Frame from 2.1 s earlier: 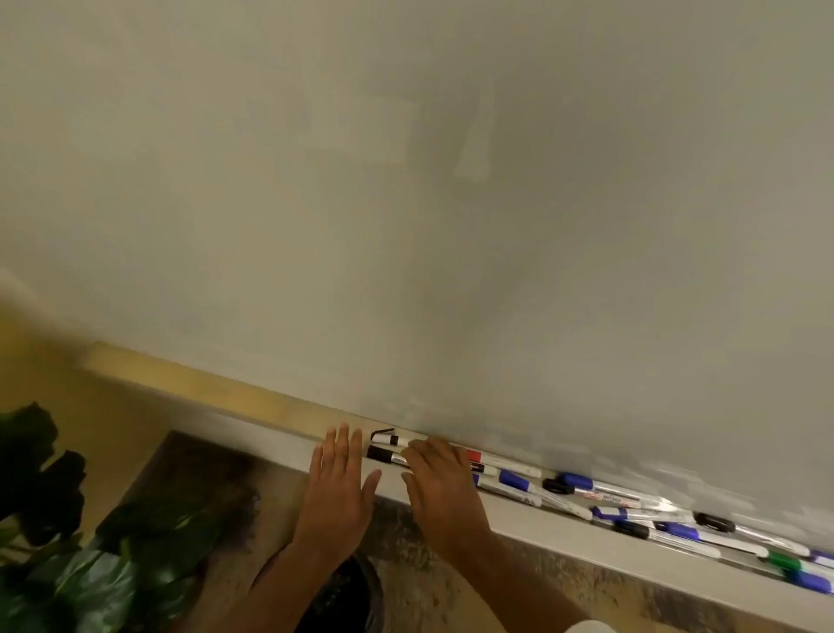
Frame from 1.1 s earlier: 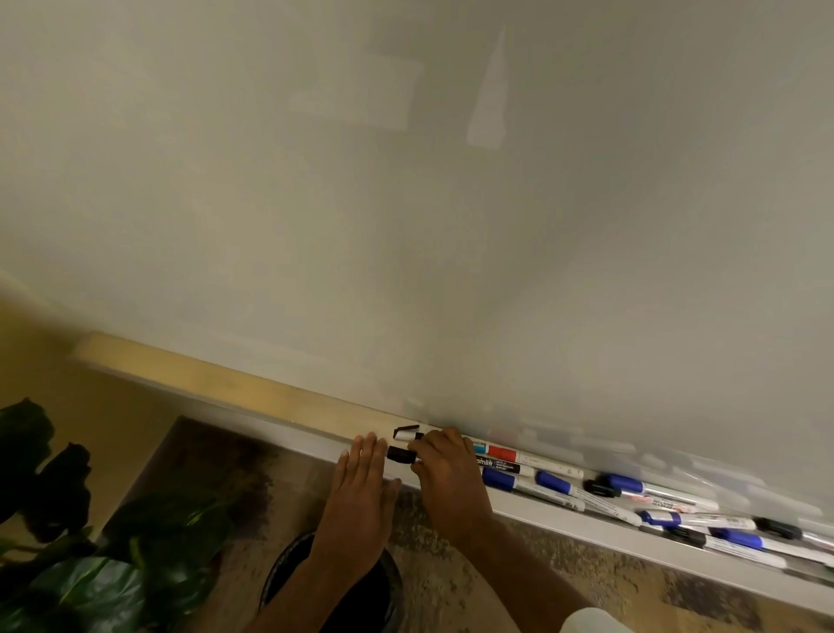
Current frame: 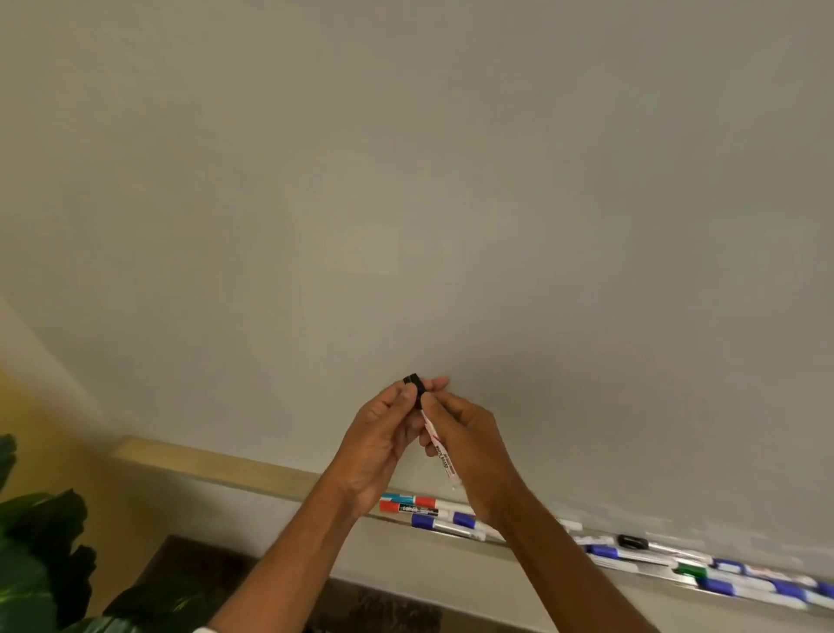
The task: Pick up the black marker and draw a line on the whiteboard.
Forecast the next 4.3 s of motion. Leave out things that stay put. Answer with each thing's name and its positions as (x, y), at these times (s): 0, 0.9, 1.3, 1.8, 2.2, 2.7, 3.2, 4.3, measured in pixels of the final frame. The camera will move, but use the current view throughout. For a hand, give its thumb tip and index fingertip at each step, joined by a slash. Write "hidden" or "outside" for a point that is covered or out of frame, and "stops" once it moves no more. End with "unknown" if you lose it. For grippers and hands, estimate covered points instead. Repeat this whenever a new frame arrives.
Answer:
black marker with white barrel: (435, 433) (713, 322) outside outside outside outside outside outside
black marker cap: (414, 389) (579, 228) (620, 27) outside outside outside outside outside
left hand: (410, 391)/(436, 386) (582, 240)/(592, 224) (622, 59)/(639, 27) outside outside outside outside outside
right hand: (430, 396)/(411, 399) (733, 268)/(728, 220) outside outside outside outside outside outside

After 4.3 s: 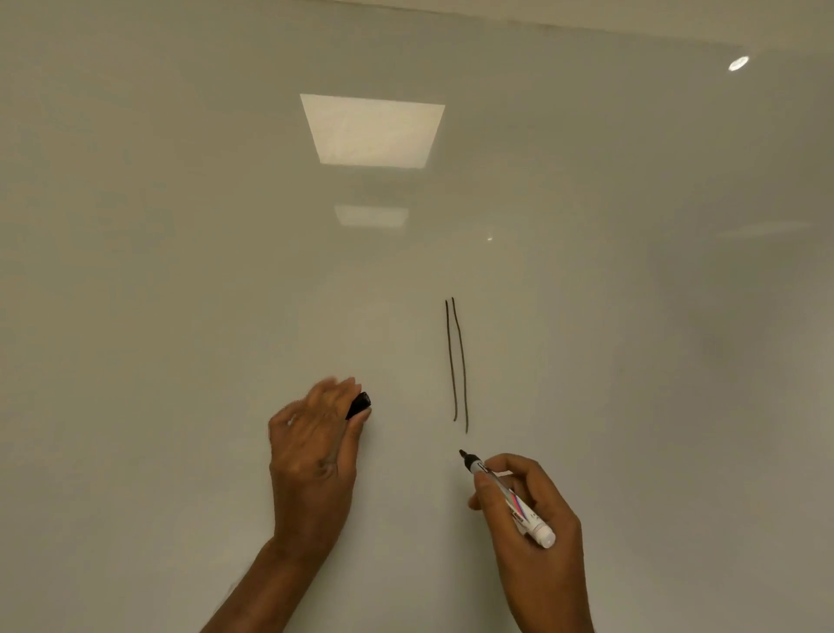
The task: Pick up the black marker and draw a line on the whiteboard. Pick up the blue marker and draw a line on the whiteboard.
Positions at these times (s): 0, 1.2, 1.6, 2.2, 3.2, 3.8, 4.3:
black marker with white barrel: (511, 501) outside outside outside outside outside outside
black marker cap: (358, 403) (239, 609) outside outside outside outside outside
left hand: (363, 414)/(357, 389) (237, 597)/(262, 556) outside/(241, 603) outside outside outside outside
right hand: (475, 482)/(482, 480) outside/(265, 622) outside outside outside outside outside

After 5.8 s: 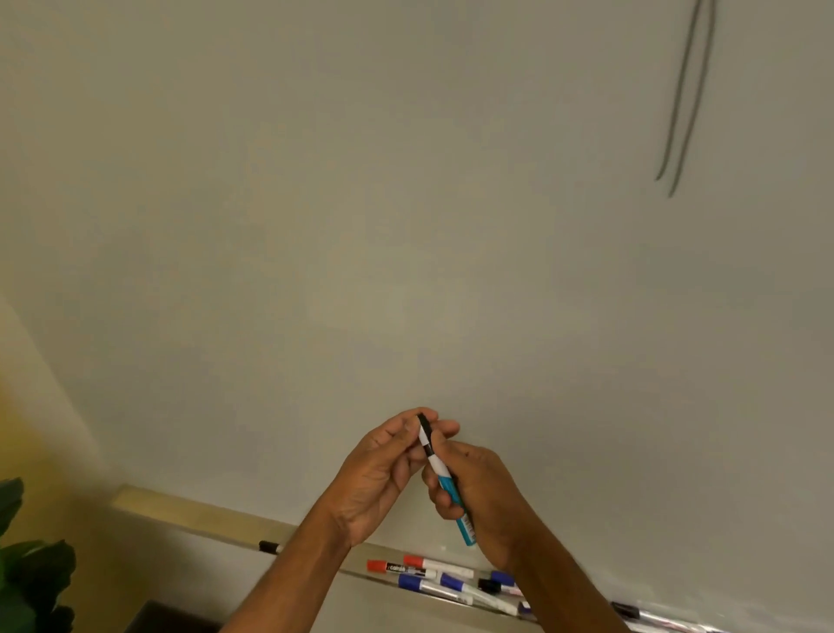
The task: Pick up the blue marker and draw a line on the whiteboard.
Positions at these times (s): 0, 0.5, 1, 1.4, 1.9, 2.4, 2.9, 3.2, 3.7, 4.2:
marker with light blue barrel: (446, 480) (520, 465) (611, 395) (772, 261) outside (805, 16) (763, 232) (799, 89) (748, 246) (677, 325)
white marker cap with black clip: (425, 431) (489, 398) (517, 301) (573, 208) (615, 122) (620, 117) (621, 114) (620, 116) (621, 126) (559, 218)
left hand: (414, 421)/(438, 419) (484, 395)/(504, 394) (516, 312)/(512, 278) (562, 226)/(574, 209) (599, 147)/(603, 109) (604, 141)/(606, 97) (604, 141)/(606, 97) (606, 141)/(606, 100) (603, 155)/(611, 107) (566, 224)/(567, 209)
right hand: (435, 430)/(421, 472) (511, 411)/(500, 458) (614, 363)/(586, 341) (770, 218)/(708, 211) (811, 83)/(811, 73) outside (746, 219)/(779, 166) (762, 74)/(798, 19) (713, 225)/(725, 202) (650, 314)/(635, 296)

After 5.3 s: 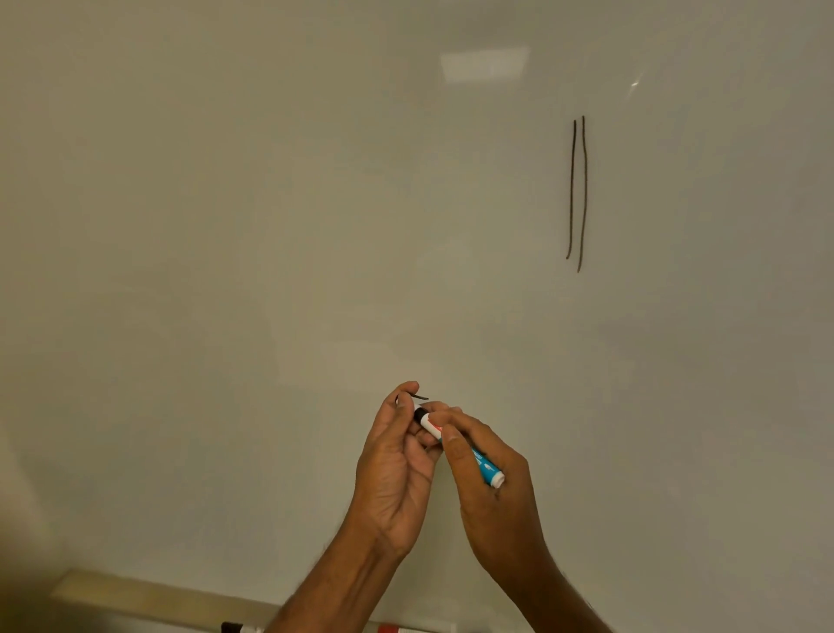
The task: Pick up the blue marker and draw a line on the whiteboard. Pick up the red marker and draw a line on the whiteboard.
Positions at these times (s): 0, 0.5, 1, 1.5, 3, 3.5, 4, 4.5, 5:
marker with light blue barrel: (459, 446) (425, 480) (367, 549) (315, 630) outside stops
white marker cap with black clip: (409, 402) (369, 450) (307, 541) (237, 622) hidden hidden hidden hidden hidden
red marker with black label: hidden outside outside outside outside outside outside outside (343, 593)
red marker cap: hidden hidden outside outside outside outside outside outside (323, 576)
left hand: (407, 400)/(421, 388) (374, 454)/(384, 430) (296, 540)/(316, 515) (224, 626)/(247, 594) outside outside outside/(304, 610) outside/(308, 605) (310, 591)/(310, 557)
right hand: (447, 439)/(440, 413) (403, 476)/(398, 458) (340, 570)/(336, 559) outside/(267, 629) outside outside outside/(363, 631) outside (335, 589)/(335, 572)

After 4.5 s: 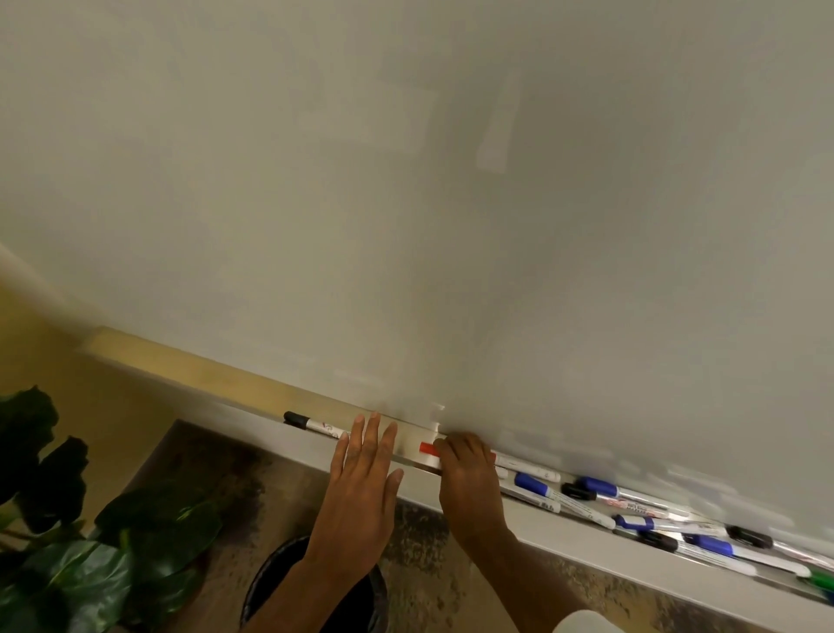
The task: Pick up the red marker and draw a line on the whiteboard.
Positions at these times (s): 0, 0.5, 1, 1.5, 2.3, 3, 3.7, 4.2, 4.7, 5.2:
red marker with black label: (456, 457) (445, 428) (581, 399) outside hidden hidden hidden hidden hidden hidden
red marker cap: (430, 449) (426, 414) (582, 361) outside hidden hidden hidden hidden hidden hidden
left hand: (401, 466)/(392, 423) (406, 428)/(402, 384) (567, 354)/(592, 338) outside unknown
right hand: (438, 490)/(434, 455) (441, 431)/(439, 407) (595, 392)/(594, 357) outside unknown

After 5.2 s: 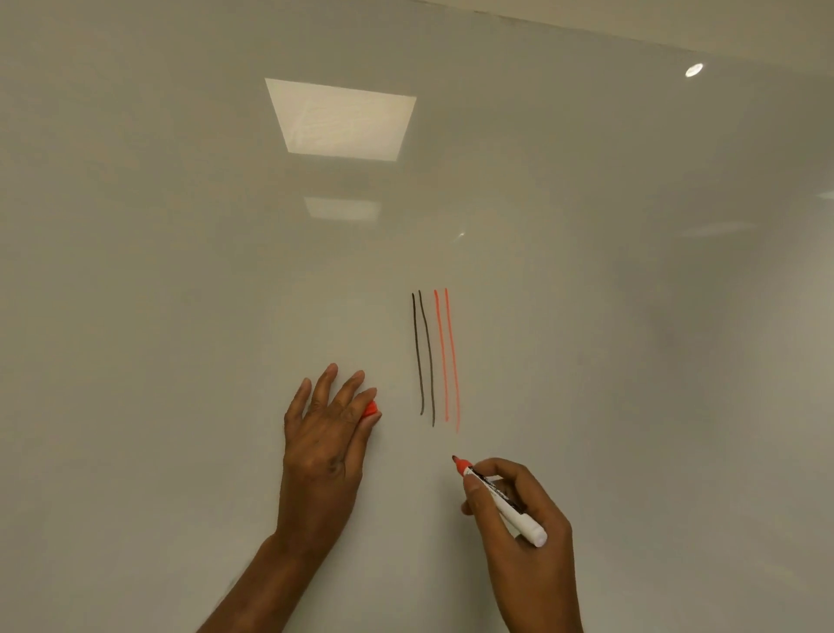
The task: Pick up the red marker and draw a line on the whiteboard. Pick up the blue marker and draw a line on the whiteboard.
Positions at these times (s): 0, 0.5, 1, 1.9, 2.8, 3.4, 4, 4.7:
red marker with black label: (502, 502) (380, 613) outside outside outside outside outside outside
red marker cap: (370, 409) (283, 506) (275, 600) outside outside outside outside outside
left hand: (374, 421)/(366, 385) (271, 497)/(298, 480) (260, 576)/(288, 544) outside outside outside outside outside
right hand: (470, 492)/(472, 480) (375, 603)/(343, 558) outside/(294, 606) outside outside outside outside outside

